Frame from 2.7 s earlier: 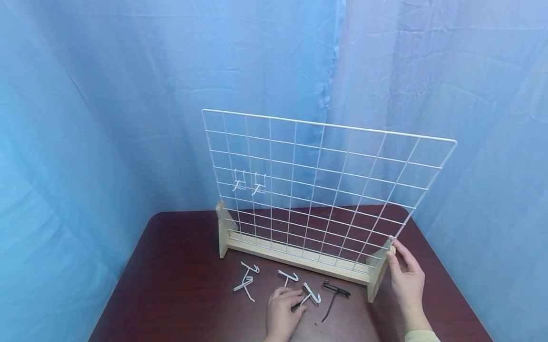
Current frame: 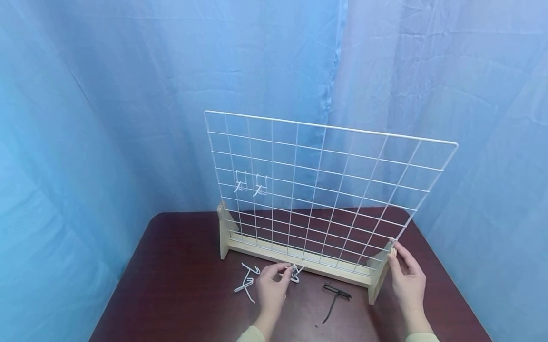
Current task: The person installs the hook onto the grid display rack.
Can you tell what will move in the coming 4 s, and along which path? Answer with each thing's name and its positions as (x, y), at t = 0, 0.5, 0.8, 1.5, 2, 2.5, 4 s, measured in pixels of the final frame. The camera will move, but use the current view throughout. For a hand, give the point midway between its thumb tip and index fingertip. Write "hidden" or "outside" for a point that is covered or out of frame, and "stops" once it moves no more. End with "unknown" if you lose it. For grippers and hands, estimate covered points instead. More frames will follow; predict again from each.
white metal hook: (295, 272) (292, 249) (288, 238) (283, 220) (284, 204) (281, 193) (281, 188)
left hand: (295, 264) (288, 250) (284, 238) (280, 223) (281, 207) (279, 197) (282, 193)

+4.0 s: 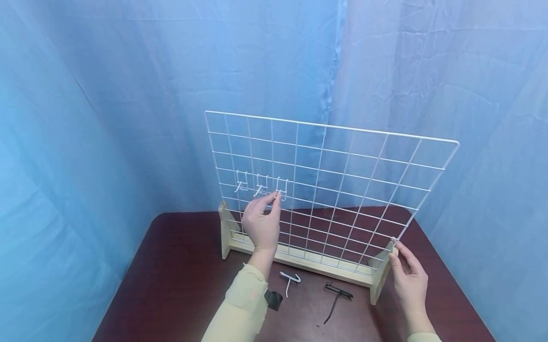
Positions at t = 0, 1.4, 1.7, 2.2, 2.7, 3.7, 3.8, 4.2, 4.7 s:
left hand: (282, 193) (282, 205) (283, 213) (283, 228) (288, 244) (291, 278) (292, 279) (294, 283) (294, 285)

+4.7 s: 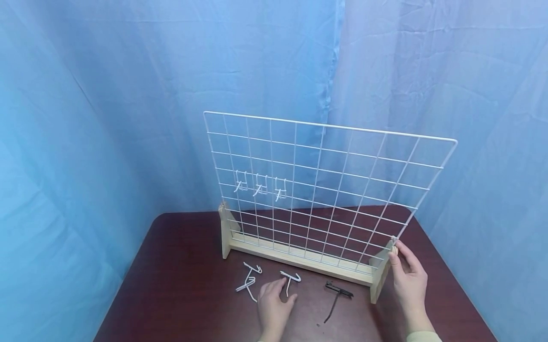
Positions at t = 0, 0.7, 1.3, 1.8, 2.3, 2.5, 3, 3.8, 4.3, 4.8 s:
white metal hook: (290, 278) (290, 278) (290, 278) (292, 279) (293, 281) (292, 281) (290, 278) (293, 275) (294, 271) (296, 262)
left hand: (295, 284) (295, 285) (295, 284) (294, 283) (293, 284) (291, 284) (289, 281) (292, 272) (292, 268) (294, 258)

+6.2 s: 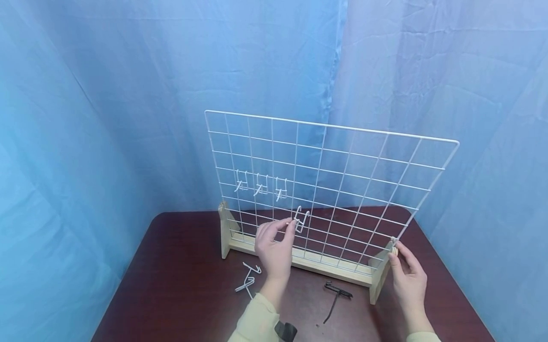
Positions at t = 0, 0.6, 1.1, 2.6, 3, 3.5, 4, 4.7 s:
white metal hook: (301, 219) (305, 207) (304, 199) stops
left hand: (297, 218) (301, 207) (301, 199) (305, 201) (302, 208) (300, 218) (295, 230) (279, 249)

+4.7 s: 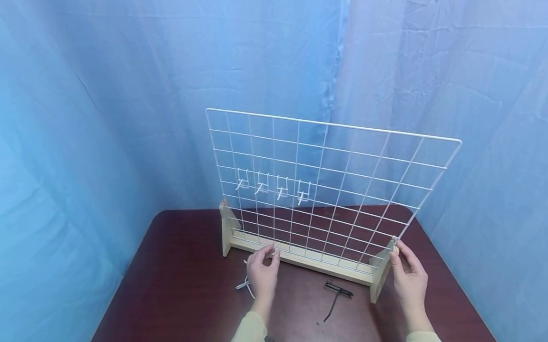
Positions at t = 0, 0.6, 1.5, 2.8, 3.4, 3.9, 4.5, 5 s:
white metal hook: (244, 287) (244, 287) (244, 287) (253, 287) (265, 288) stops
left hand: (280, 248) (263, 261) (246, 271) (253, 284) (265, 282) (265, 276) (260, 280) (262, 288)

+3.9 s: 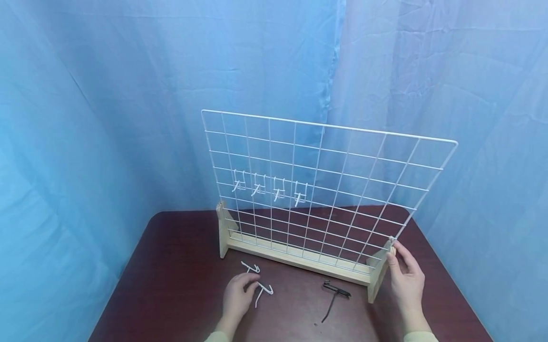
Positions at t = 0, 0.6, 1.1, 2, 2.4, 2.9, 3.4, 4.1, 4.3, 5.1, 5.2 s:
left hand: (263, 278) (258, 281) (259, 290) (265, 297) (265, 297) (262, 294) (260, 292) (261, 287) (262, 286) stops

